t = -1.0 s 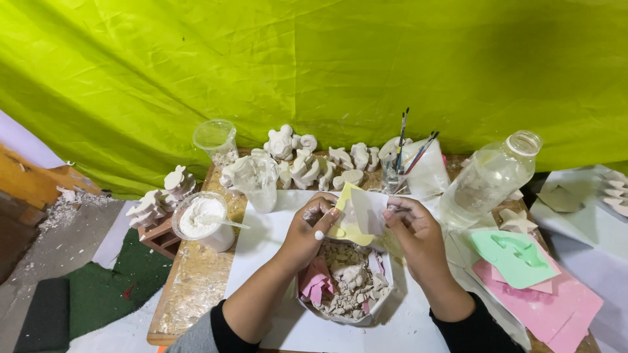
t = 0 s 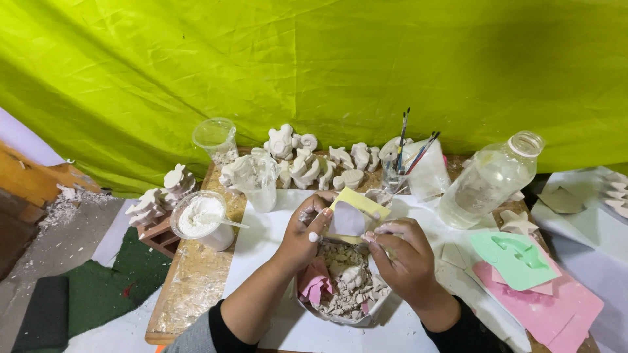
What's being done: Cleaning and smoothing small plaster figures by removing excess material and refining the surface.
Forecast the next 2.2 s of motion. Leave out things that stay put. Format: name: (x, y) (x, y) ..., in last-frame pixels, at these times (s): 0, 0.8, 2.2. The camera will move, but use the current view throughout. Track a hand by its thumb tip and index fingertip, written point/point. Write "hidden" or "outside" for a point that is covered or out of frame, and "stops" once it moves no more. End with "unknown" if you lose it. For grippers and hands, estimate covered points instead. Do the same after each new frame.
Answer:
yellow mold with plaster figure: (359, 210) (358, 211) (343, 211)
gray sandpaper piece: (347, 221) (349, 224) (385, 224)
small white-ended carving tool: (313, 237) (312, 234) (309, 216)
left hand: (328, 210)/(321, 218) (327, 209)/(320, 218) (321, 191)/(322, 208)
right hand: (370, 240)/(372, 236) (380, 247)/(383, 242) (403, 207)/(403, 204)

